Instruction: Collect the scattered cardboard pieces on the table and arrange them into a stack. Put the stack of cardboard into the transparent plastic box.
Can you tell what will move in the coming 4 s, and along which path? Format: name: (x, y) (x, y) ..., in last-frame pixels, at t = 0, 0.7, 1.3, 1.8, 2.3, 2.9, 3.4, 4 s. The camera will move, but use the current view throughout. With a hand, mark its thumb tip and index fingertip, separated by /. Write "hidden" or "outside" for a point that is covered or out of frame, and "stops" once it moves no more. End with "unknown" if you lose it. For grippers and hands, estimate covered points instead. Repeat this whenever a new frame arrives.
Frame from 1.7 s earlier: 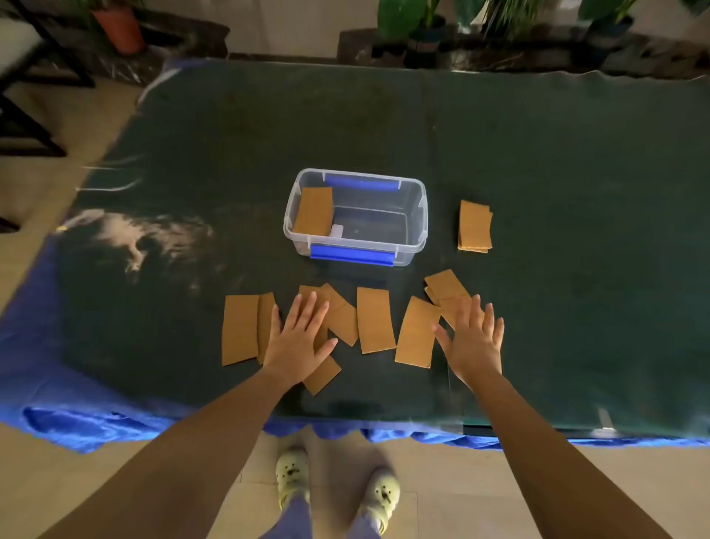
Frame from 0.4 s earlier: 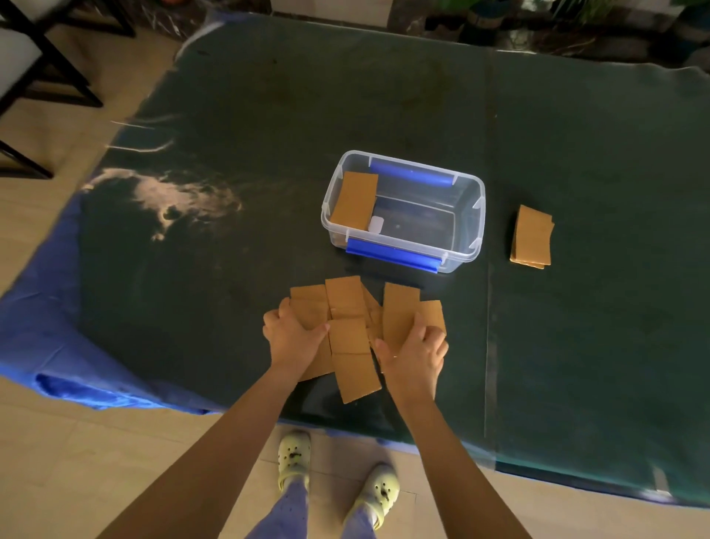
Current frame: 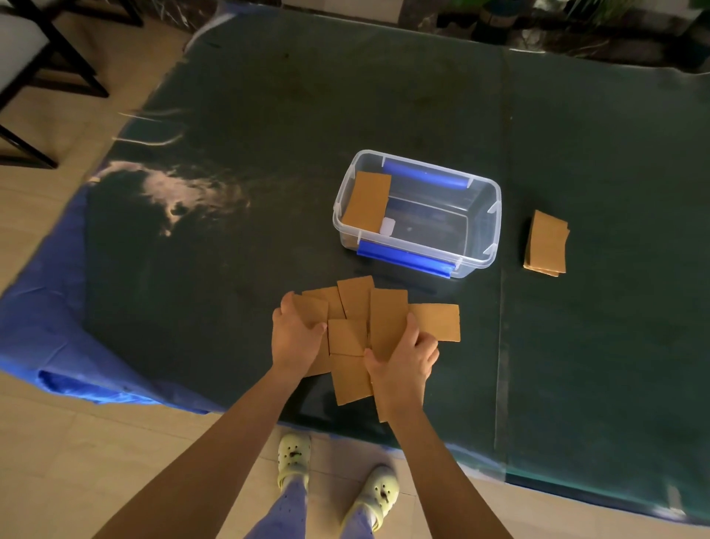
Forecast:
bunch of brown cardboard pieces: (357, 339) (346, 330) (355, 337) (355, 338) (357, 339) (376, 331) (464, 339) (565, 245)
single brown cardboard piece: (435, 322) (423, 323) (403, 315) (350, 321) (352, 321) hidden hidden hidden
left hand: (322, 323)/(286, 291) (324, 312)/(287, 294) (343, 320)/(311, 289) (322, 314)/(293, 293) (349, 312)/(322, 301) (354, 298)/(368, 302) (479, 328)/(468, 289) (566, 228)/(548, 212)
right hand: (370, 349)/(413, 315) (399, 315)/(415, 284) (412, 295)/(396, 298) (399, 301)/(405, 292) (367, 326)/(374, 332) (384, 309)/(397, 295) (481, 329)/(487, 315) (580, 231)/(583, 228)

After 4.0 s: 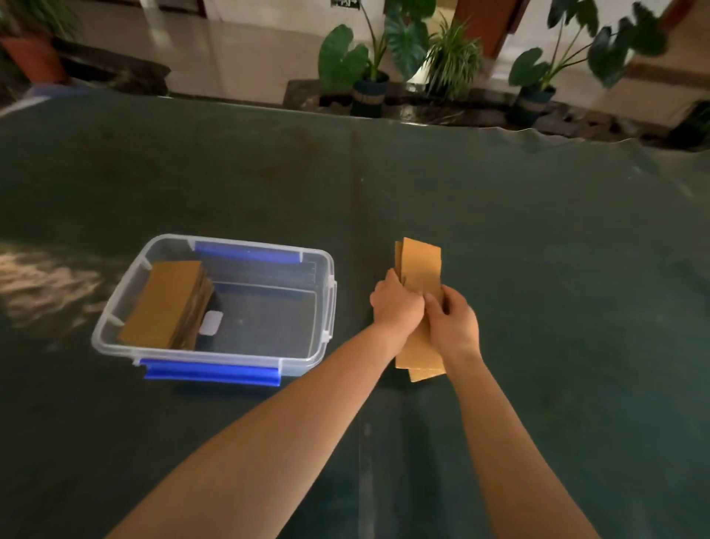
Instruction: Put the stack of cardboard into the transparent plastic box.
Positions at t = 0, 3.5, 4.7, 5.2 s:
bunch of brown cardboard pieces: (420, 309) (238, 440) (215, 447) (222, 445)
left hand: (414, 292)/(399, 274) (255, 485)/(237, 420) (171, 453)/(186, 404) (218, 485)/(196, 429)
right hand: (429, 293)/(436, 286) (294, 476)/(289, 411) (274, 425)/(252, 405) (225, 485)/(246, 413)

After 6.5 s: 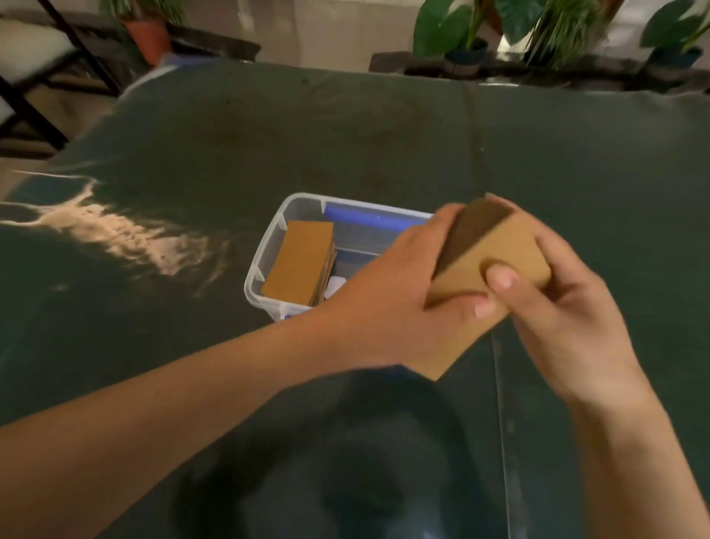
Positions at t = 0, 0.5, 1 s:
bunch of brown cardboard pieces: (472, 283) (426, 268) (435, 290)
left hand: (491, 288)/(483, 207) (446, 246)/(411, 243) (461, 279)/(421, 267)
right hand: (497, 275)/(488, 207) (482, 251)/(484, 239) (469, 278)/(476, 255)

